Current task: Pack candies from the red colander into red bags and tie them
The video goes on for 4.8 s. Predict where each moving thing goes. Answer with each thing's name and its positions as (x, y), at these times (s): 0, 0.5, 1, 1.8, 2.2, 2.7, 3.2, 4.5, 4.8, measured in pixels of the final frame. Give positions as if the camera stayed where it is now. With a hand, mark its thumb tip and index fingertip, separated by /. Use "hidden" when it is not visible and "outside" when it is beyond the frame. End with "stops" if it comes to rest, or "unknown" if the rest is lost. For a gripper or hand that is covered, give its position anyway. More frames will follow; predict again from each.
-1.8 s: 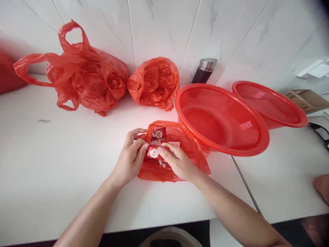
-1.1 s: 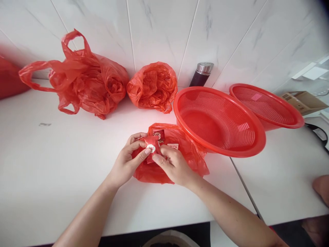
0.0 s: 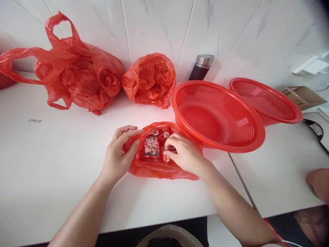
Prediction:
small orange-red candy: (168, 156) (168, 158) (168, 143) (156, 148) (153, 151) (151, 152) (153, 149) stops
left hand: (138, 141)/(143, 133) (143, 145)/(148, 141) (147, 147)/(151, 143) (151, 152)/(153, 158) (151, 153)/(154, 157) (147, 154)/(146, 161) (150, 152)/(153, 155) stops
right hand: (166, 152)/(168, 151) (167, 154)/(168, 156) (164, 145)/(169, 142) (161, 141)/(164, 154) (157, 143)/(164, 155) (152, 150)/(160, 158) (158, 144)/(164, 156) (153, 151)/(154, 152) (154, 152)/(155, 152)

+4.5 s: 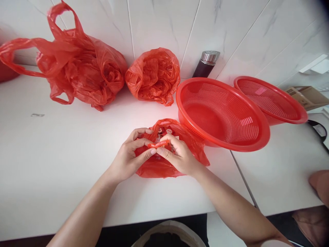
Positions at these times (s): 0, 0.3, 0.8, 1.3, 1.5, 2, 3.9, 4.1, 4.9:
red plastic bag filled with candies: (170, 150) (170, 150) (163, 148) (171, 151) (173, 148) (177, 151) hidden hidden hidden
small orange-red candy: (159, 144) (160, 145) (170, 148) (170, 148) (170, 148) (170, 148) hidden hidden hidden
left hand: (155, 150)/(157, 150) (154, 149)/(156, 150) (138, 138)/(142, 132) (136, 157)/(131, 154) (130, 149)/(129, 149) (99, 146)/(108, 155) unknown
right hand: (158, 148)/(158, 149) (158, 149)/(159, 149) (176, 143)/(163, 137) (194, 145)/(187, 130) (201, 141)/(195, 129) (211, 159)/(203, 151) (306, 110)/(274, 71) unknown

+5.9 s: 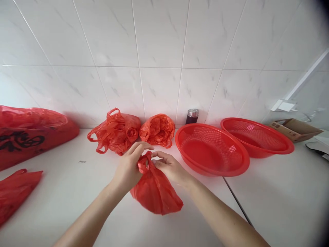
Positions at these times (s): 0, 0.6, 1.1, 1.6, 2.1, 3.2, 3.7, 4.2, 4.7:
red plastic bag filled with candies: (156, 189) (149, 202) (147, 199) (156, 189) (155, 185) (158, 187) (157, 177) (157, 179) (152, 186)
left hand: (141, 160)/(153, 152) (134, 177)/(150, 159) (135, 180)/(140, 170) (140, 177)/(145, 176) (138, 180)/(143, 177) (149, 177)/(155, 173) (145, 170)/(151, 162) (142, 171)/(146, 169) (126, 182)/(129, 191)
right hand: (151, 160)/(147, 160) (152, 165)/(150, 165) (153, 169)/(149, 170) (164, 160)/(161, 161) (165, 162)/(163, 162) (166, 167)/(163, 167) (168, 159)/(167, 160) (172, 158)/(170, 157) (172, 155)/(170, 156)

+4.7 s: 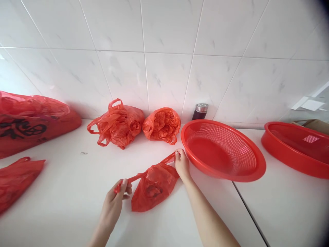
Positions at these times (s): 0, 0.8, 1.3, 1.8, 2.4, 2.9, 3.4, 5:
red plastic bag filled with candies: (154, 185) (150, 173) (152, 174) (86, 165) hidden hidden (52, 172) (52, 172)
left hand: (127, 179)/(130, 188) (150, 167)/(147, 168) (149, 161)/(147, 170) (89, 150)/(81, 155) unknown
right hand: (177, 152)/(175, 153) (164, 158)/(167, 147) (166, 155)/(162, 154) (165, 156)/(164, 159) (163, 157)/(163, 160) (163, 157)/(162, 160) (168, 156)/(164, 151) (174, 151)/(173, 151)

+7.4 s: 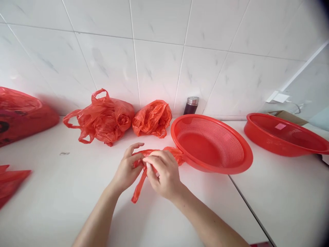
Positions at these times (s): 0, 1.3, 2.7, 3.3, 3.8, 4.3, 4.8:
thin translucent red plastic bag: (157, 161) (161, 182) (168, 186) (161, 177) (210, 180) (250, 214) (180, 210)
red colander with candies: (284, 135) (284, 135) (284, 135) (281, 131) (289, 113) (217, 126) (209, 137)
empty red colander: (211, 144) (211, 144) (211, 144) (211, 144) (211, 140) (261, 132) (258, 132)
left hand: (141, 162)/(144, 166) (143, 162)/(148, 163) (143, 175)/(146, 168) (140, 166)/(141, 162) (192, 152)/(186, 144) (214, 189)/(217, 175) (156, 182)/(162, 171)
right hand: (151, 161)/(145, 160) (192, 181)/(176, 179) (244, 147)/(242, 138) (266, 136)/(278, 137) (278, 137)/(289, 137) (269, 163)/(277, 159) (231, 165)/(233, 162)

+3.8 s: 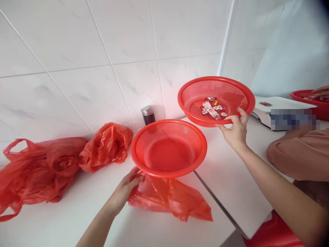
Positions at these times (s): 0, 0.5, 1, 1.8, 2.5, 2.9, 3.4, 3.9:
thin translucent red plastic bag: (170, 197) (208, 221) outside (128, 217) (122, 227) (119, 220) (121, 213) (127, 209)
red colander with candies: (216, 101) (139, 146) (157, 150) (159, 147) stops
empty red colander: (169, 148) (204, 125) stops
long pink candy packet: (211, 110) (211, 110) (211, 110) (171, 144) (134, 210) (124, 209) (123, 205) (132, 199)
left hand: (144, 173)/(144, 162) (172, 208)/(178, 186) (102, 237)/(118, 210) (94, 227)/(107, 202) (93, 246)/(107, 202) (95, 233)/(98, 195) (92, 221)/(99, 207) (123, 204)/(131, 199)
right hand: (218, 123)/(225, 121) (197, 163)/(199, 158) (183, 172)/(183, 167) (164, 153)/(167, 150) (155, 225)/(140, 208) (142, 229)/(130, 196) (156, 158)/(155, 153) (155, 153)/(154, 150)

